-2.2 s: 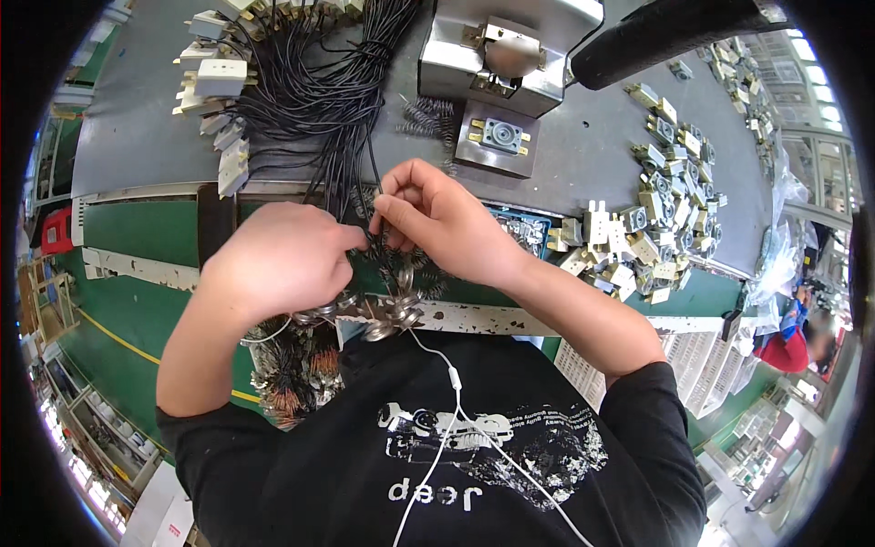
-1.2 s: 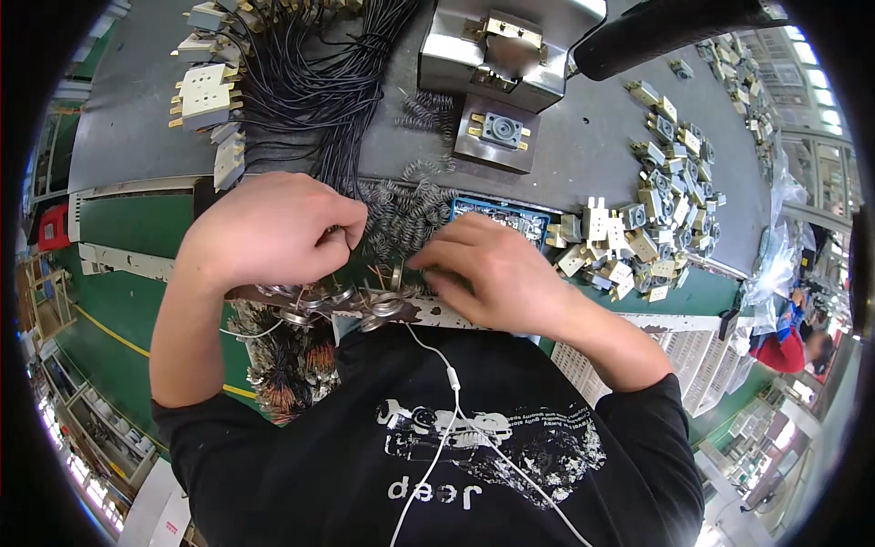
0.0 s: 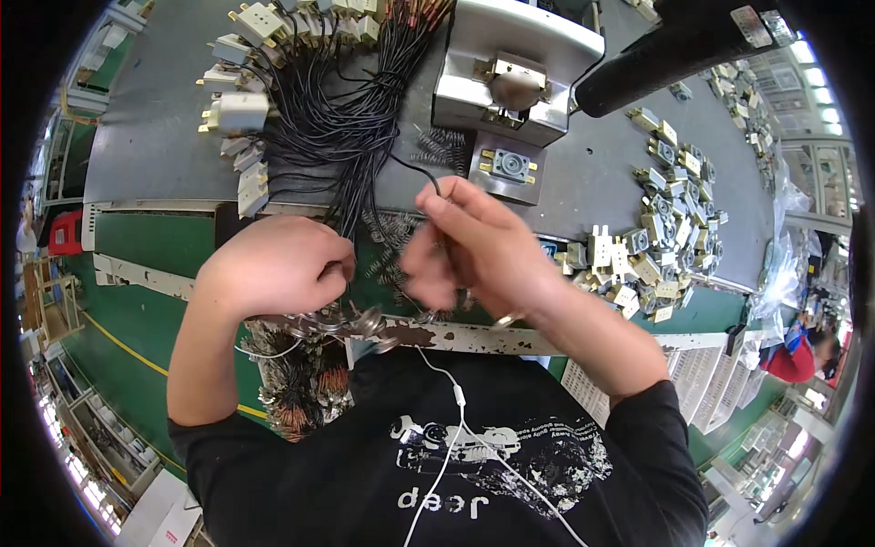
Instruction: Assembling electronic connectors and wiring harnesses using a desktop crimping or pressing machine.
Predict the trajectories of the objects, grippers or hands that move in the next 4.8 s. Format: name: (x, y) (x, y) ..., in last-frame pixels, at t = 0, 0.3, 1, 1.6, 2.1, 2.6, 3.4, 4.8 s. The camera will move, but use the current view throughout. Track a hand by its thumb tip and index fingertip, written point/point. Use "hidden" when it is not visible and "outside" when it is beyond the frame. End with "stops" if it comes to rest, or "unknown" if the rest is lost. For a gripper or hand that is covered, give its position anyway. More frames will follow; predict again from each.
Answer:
black electric screwdriver: (677, 49) (677, 49) (677, 49) (677, 49) (677, 49) (677, 49) (677, 49) (659, 31)
black wire with metal disc: (465, 280) (496, 211) (536, 260) (555, 259) (548, 162) (508, 212) (510, 159) (508, 171)
left hand: (330, 275)/(335, 273) (378, 169)/(378, 155) (498, 169)/(498, 160) (493, 231)/(495, 215) (486, 214)/(471, 202) (464, 210)/(451, 200) (498, 174)/(522, 140) (492, 178)/(508, 156)
right hand: (427, 200)/(411, 207) (513, 246)/(495, 215) (514, 261)/(506, 226) (533, 256)/(542, 231) (549, 173)/(548, 147) (510, 228)/(499, 196) (707, 68)/(767, 54) outside

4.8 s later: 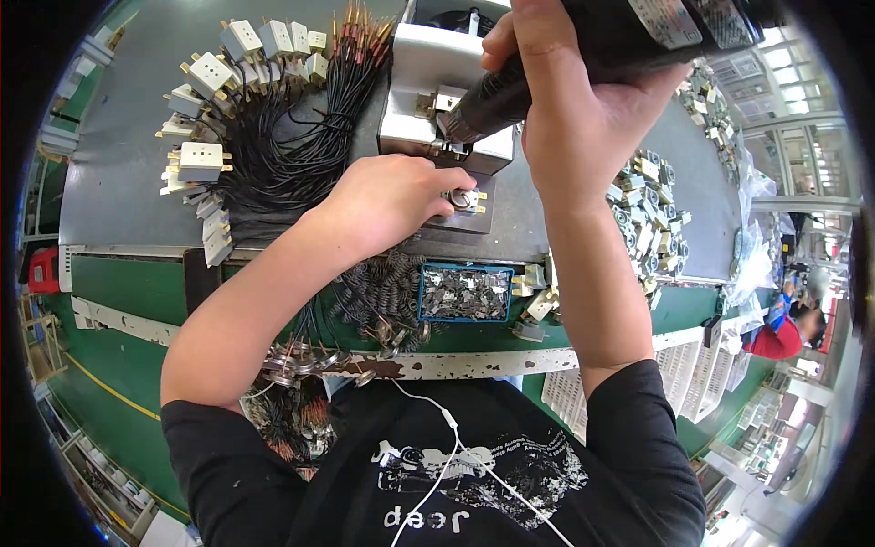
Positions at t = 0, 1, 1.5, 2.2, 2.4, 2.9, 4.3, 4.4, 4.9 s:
black electric screwdriver: (602, 44) (639, 113) (625, 127) (608, 124) (627, 147) (651, 117) (618, 63) (630, 78) (575, 91)
left hand: (444, 209)/(459, 185) (446, 210)/(452, 183) (446, 210)/(451, 185) (442, 214)/(451, 190) (444, 208)/(458, 181) (449, 309)/(449, 303) (443, 221)/(442, 216) (437, 207)/(432, 200) (434, 212)/(429, 204)
right hand: (539, 23)/(572, 10) (580, 92)/(646, 26) (571, 102)/(652, 37) (495, 125)/(512, 87) (539, 115)/(548, 85) (708, 52)/(677, 18) (515, 100)/(580, 56) (513, 46)/(529, 25) (480, 87)/(546, 23)

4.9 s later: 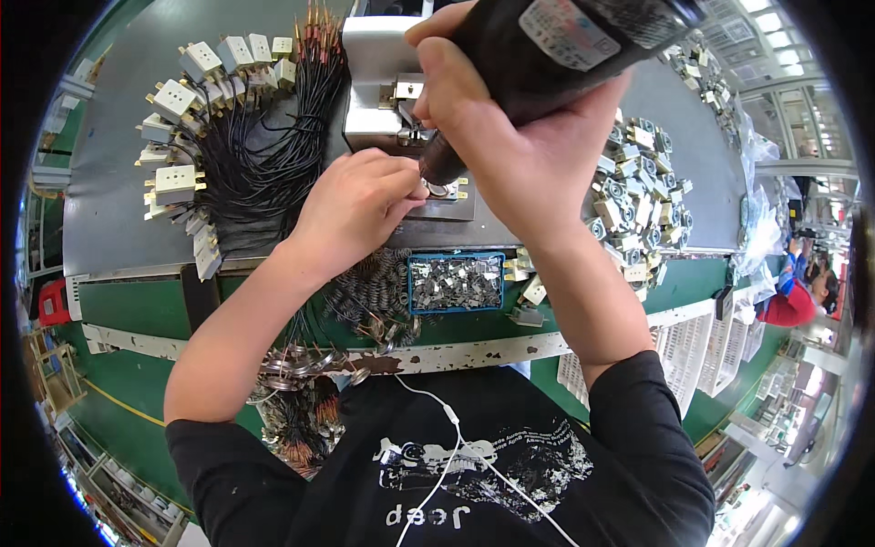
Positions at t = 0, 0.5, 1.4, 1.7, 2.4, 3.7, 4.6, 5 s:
black electric screwdriver: (533, 57) (454, 53) (641, 61) (617, 58) (592, 26) stops
gray and cream thermostat body: (444, 189) (444, 189) (449, 187) (444, 210) (174, 182) (150, 197) stops
gray and cream thermostat body: hidden hidden hidden hidden (601, 102) (444, 191) (439, 185) (439, 185)
black wire with metal disc: (439, 187) (439, 187) (446, 186) (438, 212) hidden hidden hidden hidden
black wire with metal disc: hidden hidden hidden hidden hidden hidden (334, 307) (433, 230)
left hand: (414, 202)/(408, 195) (413, 197)/(407, 180) (431, 208)/(446, 172) (422, 228)/(435, 202) (203, 164)/(196, 141) (342, 222)/(337, 206) (275, 188)/(277, 168) (370, 195)/(366, 180)
right hand: (415, 70)/outside (363, 83)/outside (523, 48)/(548, 8) (553, 24)/outside (589, 106)/(595, 87) (457, 212)/(458, 194) (357, 315)/(336, 309) (467, 258)/(427, 222)

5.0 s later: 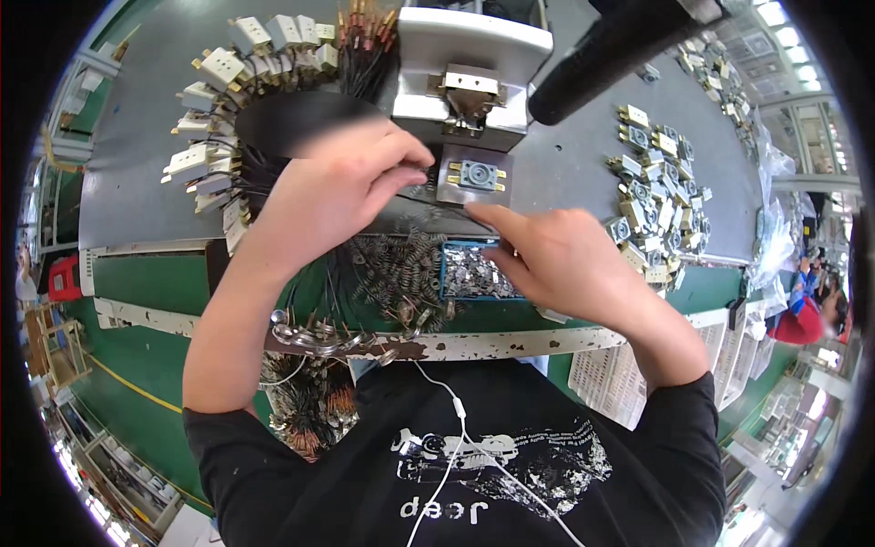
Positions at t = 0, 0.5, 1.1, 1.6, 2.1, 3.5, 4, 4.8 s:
black electric screwdriver: (622, 44) (622, 44) (622, 44) (622, 44) (622, 44) (644, 56) (598, 24) (620, 42)
black wire with metal disc: (472, 219) (520, 272) (526, 246) (503, 186) (484, 214) (479, 172) stops
left hand: (415, 179)/(413, 164) (470, 182)/(467, 171) (449, 241)/(459, 220) (442, 223)/(435, 209) (446, 237)/(423, 216) (461, 186)/(467, 162) stops
right hand: (502, 248)/(466, 210) (476, 285)/(470, 248) (500, 263)/(508, 236) (515, 182)/(491, 164) (490, 230)/(482, 190) outside outside outside

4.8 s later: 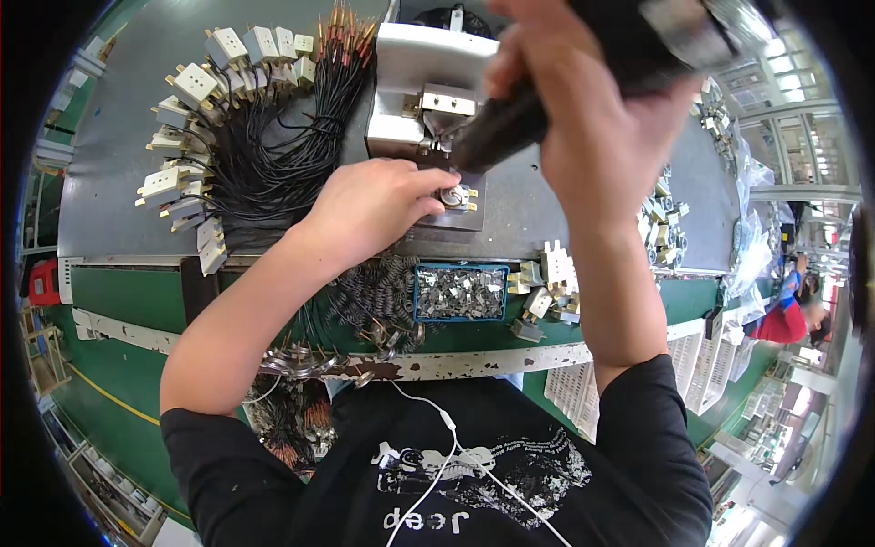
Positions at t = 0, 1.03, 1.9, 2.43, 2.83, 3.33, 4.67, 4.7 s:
black electric screwdriver: (602, 62) (596, 113) (610, 64) (588, 50) (492, 42) (602, 83) (508, 79) (505, 79)
left hand: (433, 209)/(445, 184) (431, 209)/(437, 184) (438, 301)/(441, 297) (448, 299)/(455, 289) (438, 247)/(442, 237) (429, 210)/(420, 202) (426, 204)/(412, 182) (425, 202)/(412, 181)
right hand: (524, 21)/outside (470, 114)/(489, 93) outside outside outside (493, 46)/outside (401, 110)/outside (398, 112)/outside

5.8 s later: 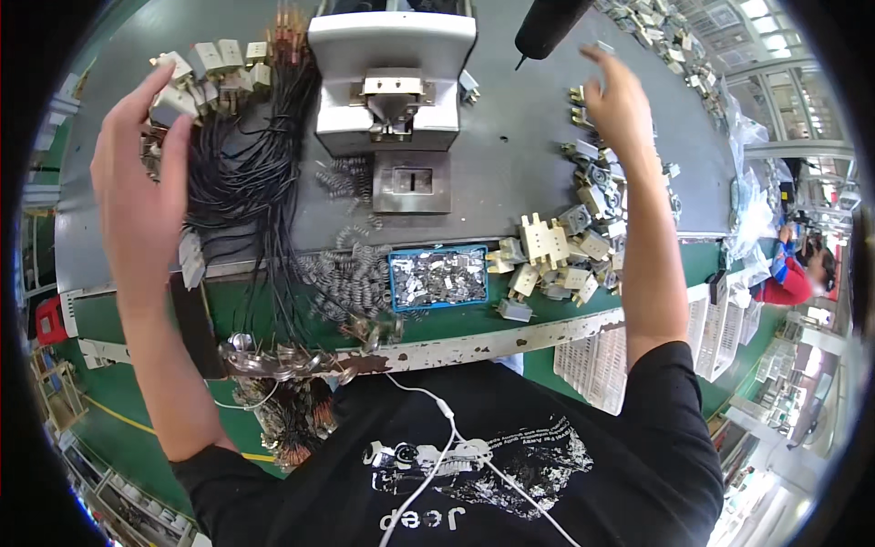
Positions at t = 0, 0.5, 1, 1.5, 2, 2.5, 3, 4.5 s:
gray and cream thermostat body: (174, 105) (142, 119) stops
gray and cream thermostat body: (587, 94) (515, 152) (453, 204) (414, 179) stops
black wire with metal disc: hidden hidden (380, 336) (410, 291) (403, 293) (403, 287) (362, 303) (477, 253)
left hand: (184, 117)/(174, 69) (263, 210)/(261, 193) (308, 296)/(303, 283) (326, 291)/(340, 275) (261, 173)/(262, 145) (336, 222)/(331, 212) (271, 167)/(273, 151) (396, 191)/(400, 176)
right hand: (596, 78)/(587, 45) (523, 160)/(513, 108) (473, 192)/(440, 148) (422, 199)/(428, 179) (397, 315)/(375, 276) (401, 298)/(391, 279) (366, 323)/(367, 299) (436, 261)/(428, 236)

